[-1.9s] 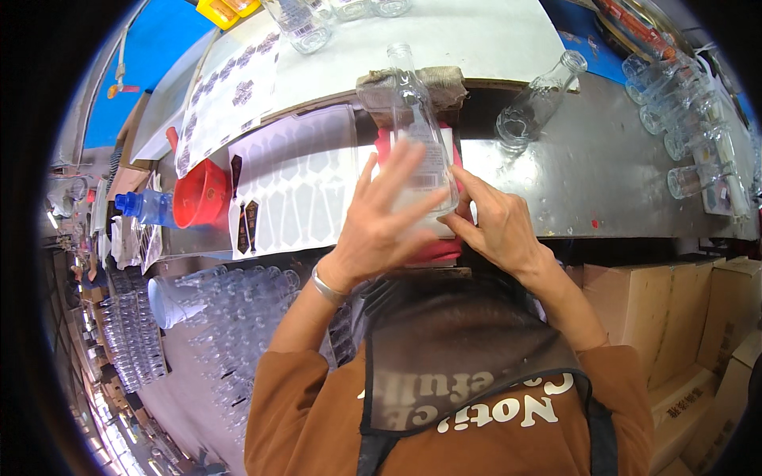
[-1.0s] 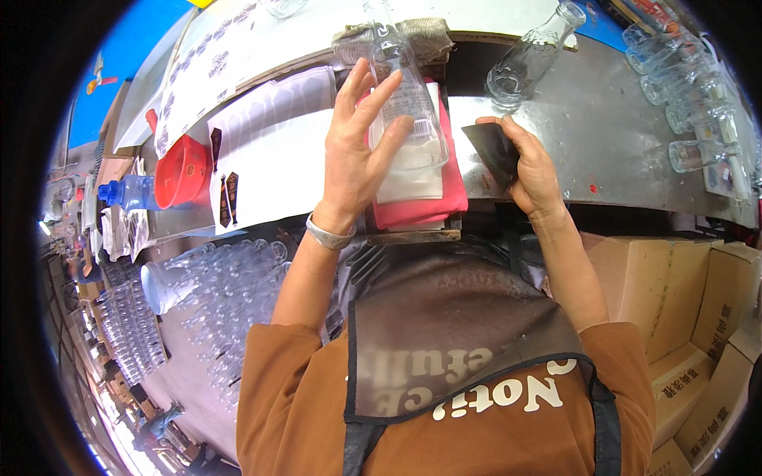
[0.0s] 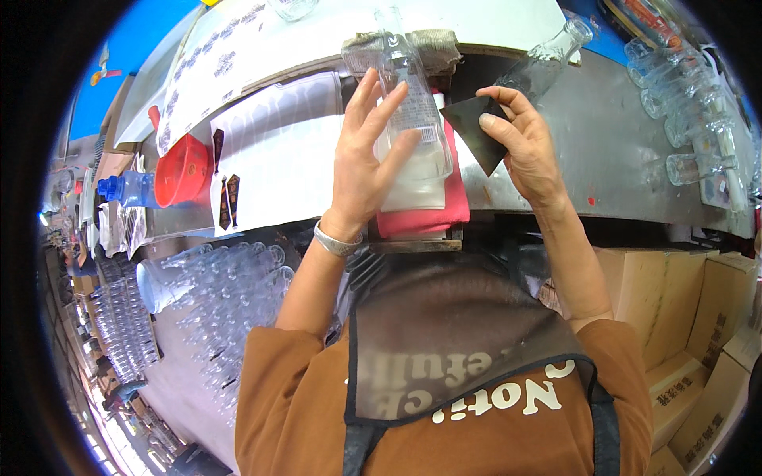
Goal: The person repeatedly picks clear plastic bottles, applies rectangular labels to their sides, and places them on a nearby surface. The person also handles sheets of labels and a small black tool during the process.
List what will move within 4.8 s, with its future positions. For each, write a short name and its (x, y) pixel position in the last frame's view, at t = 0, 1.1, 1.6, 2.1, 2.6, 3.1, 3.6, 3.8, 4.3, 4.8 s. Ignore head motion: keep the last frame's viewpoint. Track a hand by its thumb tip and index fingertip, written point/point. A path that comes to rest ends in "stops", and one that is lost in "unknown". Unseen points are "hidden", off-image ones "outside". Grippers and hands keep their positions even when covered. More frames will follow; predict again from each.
clear bottle: (416, 107) (409, 104) (413, 117) (407, 98) (173, 311) (265, 357) (257, 346) (258, 343) (218, 369) hidden
clear bottle: (537, 69) (537, 69) (537, 69) (537, 69) (537, 69) (537, 69) (537, 69) (537, 69) (529, 84) (427, 111)
black scraper card: (477, 131) hidden (415, 55) (456, 162) (634, 113) (600, 74) (608, 75) (606, 85) (594, 81) (485, 105)
clear barcode label: (418, 115) (414, 112) (419, 120) (402, 125) hidden hidden hidden hidden hidden hidden
left hand: (416, 135)/(408, 88) (436, 189)/(350, 107) (432, 193)/(341, 116) (396, 34)/(376, 7) (143, 258)/(131, 225) (228, 349)/(222, 351) (242, 349)/(237, 355) (246, 347)/(240, 356) (219, 236)/(176, 230) (432, 197)/(397, 115)
right hand: (484, 118)/(478, 95) (405, 169)/(393, 161) (403, 75)/(402, 64) (473, 182)/(459, 154) (640, 54)/(621, 38) (577, 17)/(576, 2) (589, 24)/(585, 13) (593, 33)/(591, 22) (561, 13)/outside (452, 53)/(453, 43)

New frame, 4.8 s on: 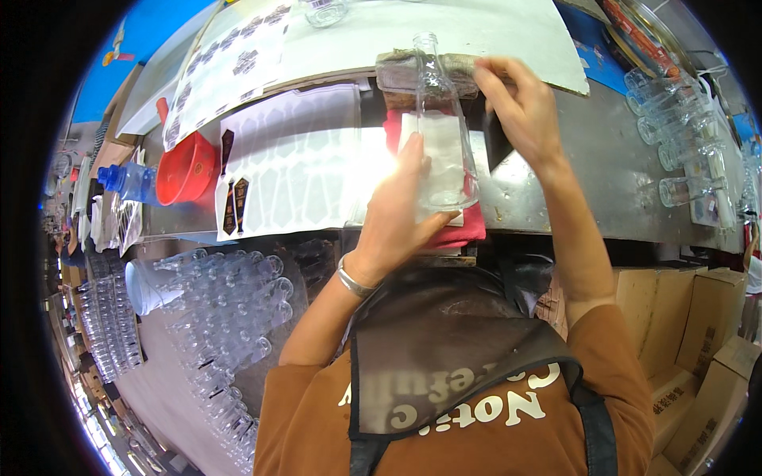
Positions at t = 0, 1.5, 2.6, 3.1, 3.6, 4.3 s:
black scraper card: (500, 129) (517, 216) (494, 198) (482, 211) (495, 223) (487, 219)
black and gold tie-shaped label: (240, 199) (266, 218) (445, 146) (441, 147) (438, 143) (440, 140)
left hand: (445, 213)/(420, 133) (295, 239)/(278, 216) (437, 160)/(439, 126) (430, 138)/(430, 89) (420, 171)/(393, 121) (426, 155)/(405, 116)
right hand: (475, 78)/(474, 67) (506, 165)/(499, 147) (463, 143)/(462, 115) (442, 155)/(456, 115) (459, 163)/(457, 130) (448, 154)/(451, 131)

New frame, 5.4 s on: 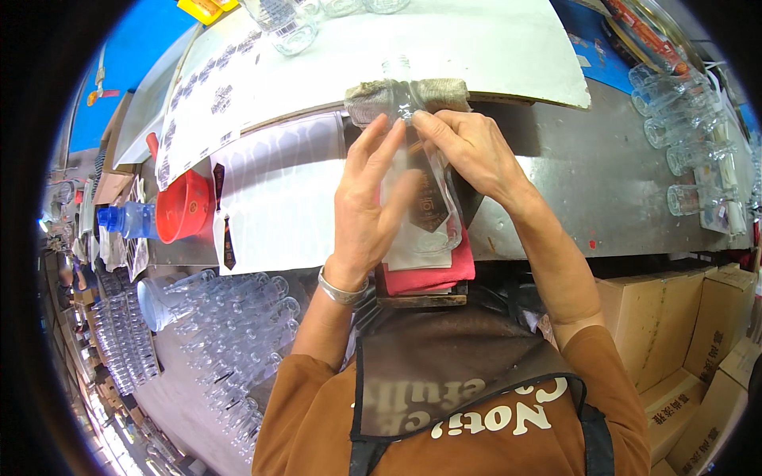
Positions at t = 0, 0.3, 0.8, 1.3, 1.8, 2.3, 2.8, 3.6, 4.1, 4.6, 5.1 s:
black scraper card: (468, 198) (482, 178) (418, 95) (420, 151) (422, 209) (458, 89) (489, 140) (481, 112) (465, 183) (401, 147) (427, 163)
black and gold tie-shaped label: (426, 193) (425, 194) (425, 195) (424, 211) (420, 173) (427, 189) stops
left hand: (415, 173)/(401, 123) (416, 175)/(398, 119) (420, 176)/(368, 111) (353, 189)/(320, 142) (423, 249)/(380, 174) (378, 141)/(397, 139) (389, 104)/(425, 122) (410, 106)/(416, 120) (397, 116)/(425, 127) (427, 240)/(370, 149) (437, 255)/(381, 172)
right hand: (415, 114)/(425, 146) (500, 120)/(466, 135) (419, 84)/(395, 60) (421, 172)/(396, 160) (463, 225)/(448, 215) (472, 80)/(457, 52) (501, 119)/(488, 102) (497, 86)/(484, 76) (417, 124)/(436, 138) (417, 140)/(385, 119) (429, 156)/(417, 137)

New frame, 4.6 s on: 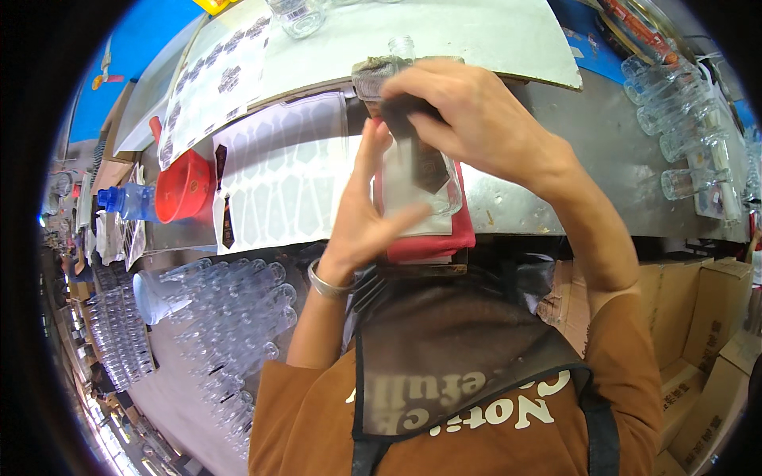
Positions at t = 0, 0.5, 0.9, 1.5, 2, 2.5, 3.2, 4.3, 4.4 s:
clear bottle: (425, 149) (423, 142) (419, 139) (421, 134) (429, 138) (429, 138) (422, 128) (418, 136) (418, 136)
black scraper card: (405, 114) (429, 128) (431, 190) (499, 248) (518, 220) (515, 257) hidden (500, 189) (500, 189)
black and gold tie-shaped label: (429, 164) (429, 162) (421, 150) (425, 147) (431, 148) (431, 148) hidden hidden hidden
clear barcode label: hidden hidden hidden (150, 157) (164, 150) (178, 168) (446, 160) stops
left hand: (428, 208)/(374, 121) (438, 226)/(384, 142) (440, 212)/(384, 137) (437, 222)/(399, 151) (197, 147)/(177, 147) (183, 169)/(185, 163) (430, 178)/(440, 138) (420, 162)/(420, 114) (423, 163)/(418, 113)
right hand: (420, 108)/(391, 87) (431, 122)/(420, 104) (464, 209)/(449, 192) (465, 194)/(467, 179) (502, 171)/(499, 159) (478, 207)/(482, 163) (442, 212)/(452, 155) (517, 144)/(486, 153) (515, 145)/(485, 154)

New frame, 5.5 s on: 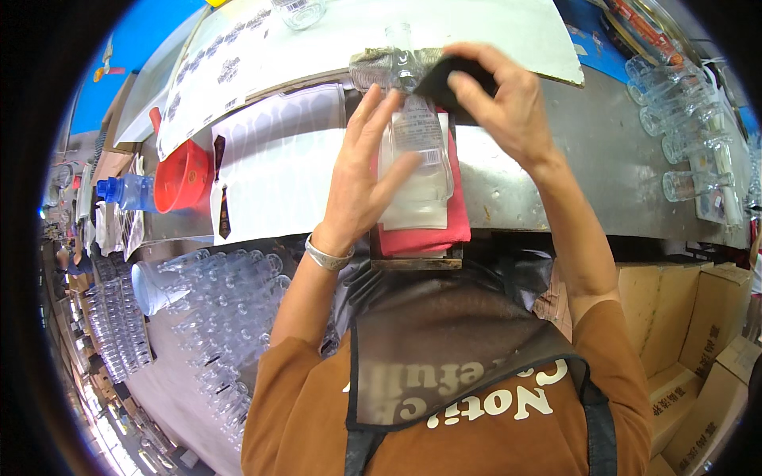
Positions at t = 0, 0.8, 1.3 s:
black scraper card: (450, 83) (397, 185) (416, 181)
clear barcode label: (419, 138) (409, 125) (415, 133)
left hand: (419, 166)/(395, 95) (426, 211)/(344, 138) (412, 210)/(372, 144)
right hand: (458, 78)/(449, 53) (408, 183)/(406, 174) (445, 192)/(432, 178)

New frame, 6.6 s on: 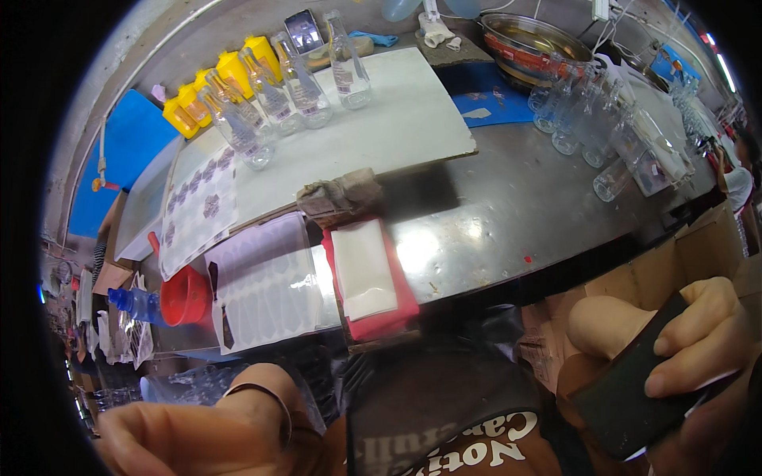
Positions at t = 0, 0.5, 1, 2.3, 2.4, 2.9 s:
black scraper card: (637, 387) (636, 254) (621, 177) (601, 139) (600, 151) (513, 194)
clear bottle: (621, 174) (621, 174) (623, 171) (342, 251) (344, 251) (354, 241)
pair of clear bottles: (605, 133) (605, 133) (605, 133) (579, 146) (572, 152) (462, 206)
right hand: (689, 462)/(692, 443) (659, 210)/(662, 196) (632, 144)/(642, 149) (581, 99)/(594, 92) (572, 106)/(581, 100) (457, 153)/(470, 133)

